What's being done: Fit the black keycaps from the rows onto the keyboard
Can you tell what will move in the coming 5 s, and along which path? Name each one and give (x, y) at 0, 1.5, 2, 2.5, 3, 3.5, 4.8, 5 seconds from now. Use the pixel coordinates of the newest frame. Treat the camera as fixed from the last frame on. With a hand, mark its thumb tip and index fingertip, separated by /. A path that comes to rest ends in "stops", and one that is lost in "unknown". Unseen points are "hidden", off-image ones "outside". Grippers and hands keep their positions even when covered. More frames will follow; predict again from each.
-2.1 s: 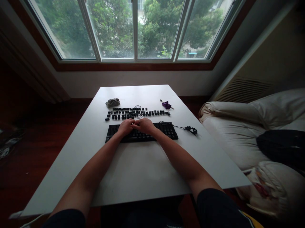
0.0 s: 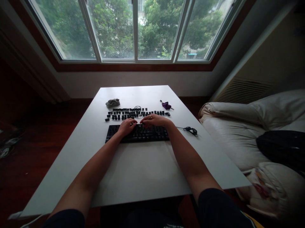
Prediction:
wire keycap puller: (142, 122) (142, 118) (141, 118) (143, 117) (142, 116) (143, 115) (144, 116) (145, 118)
left hand: (136, 124)/(137, 123) (137, 123)/(138, 121) (134, 119)/(134, 119) (134, 120)/(135, 118) (134, 119)/(135, 117) (136, 117)/(136, 116) (134, 124)/(134, 123) (134, 124)/(134, 123)
right hand: (143, 123)/(141, 124) (141, 117)/(140, 119) (141, 117)/(140, 119) (144, 116)/(143, 117) (143, 115)/(143, 117) (143, 115)/(142, 117) (143, 117)/(143, 116) (144, 120)/(144, 119)

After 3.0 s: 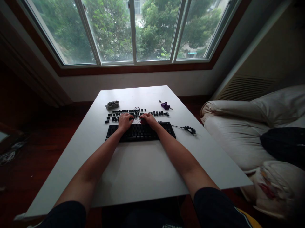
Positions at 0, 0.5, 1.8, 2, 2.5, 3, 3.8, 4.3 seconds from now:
left hand: (133, 120)/(134, 119) (135, 119)/(136, 117) (133, 126)/(133, 124) (133, 125)/(133, 124) (135, 128)/(137, 128) (136, 128)/(137, 128) (140, 132)/(140, 129) (140, 130)/(140, 129)
right hand: (141, 116)/(141, 118) (141, 116)/(141, 118) (141, 118)/(141, 118) (142, 121)/(142, 120) (141, 123)/(141, 125) (138, 127)/(139, 128) (141, 122)/(142, 126) (144, 119)/(144, 123)

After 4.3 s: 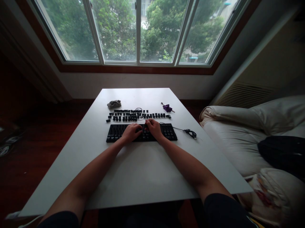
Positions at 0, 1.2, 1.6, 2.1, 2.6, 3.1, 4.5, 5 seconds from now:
black keycap: hidden hidden (143, 127) (136, 119) (138, 116) hidden hidden hidden
left hand: (142, 131)/(142, 130) (142, 132)/(145, 130) (143, 131)/(145, 128) (137, 121)/(137, 119) stops
right hand: (146, 120)/(146, 124) (147, 118)/(148, 123) (148, 118)/(149, 122) (152, 116)/(152, 120) stops

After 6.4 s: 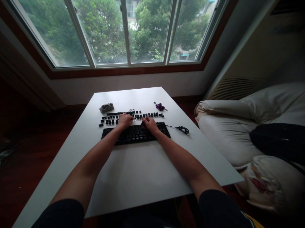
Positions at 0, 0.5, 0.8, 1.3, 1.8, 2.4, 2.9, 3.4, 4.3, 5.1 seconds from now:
wire keycap puller: (143, 120) (143, 120) (143, 120) (143, 120) (143, 121) (143, 120) (142, 119) (140, 120) (138, 123) (136, 124)
left hand: (133, 120)/(134, 120) (131, 120)/(134, 117) (131, 120)/(134, 119) (131, 122)/(133, 119) (129, 122)/(130, 120) (134, 133)/(134, 129) (133, 135)/(132, 129) (132, 133)/(131, 129) stops
right hand: (142, 118)/(143, 122) (142, 118)/(143, 122) (142, 118)/(143, 122) (142, 118)/(143, 122) (142, 118)/(143, 122) (142, 118)/(143, 123) (141, 119)/(141, 119) (140, 120)/(141, 122) (137, 123)/(139, 125) (134, 128)/(134, 129)

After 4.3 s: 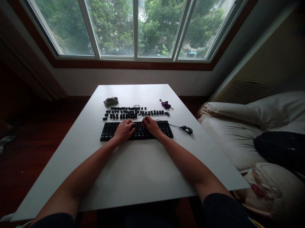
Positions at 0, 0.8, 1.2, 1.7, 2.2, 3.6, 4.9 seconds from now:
wire keycap puller: (144, 120) (142, 121) (139, 124) (141, 120) stops
right hand: (143, 120)/(144, 122) (140, 125)/(140, 126) (138, 128)/(138, 129) (140, 123)/(140, 126) (143, 119)/(143, 123) stops

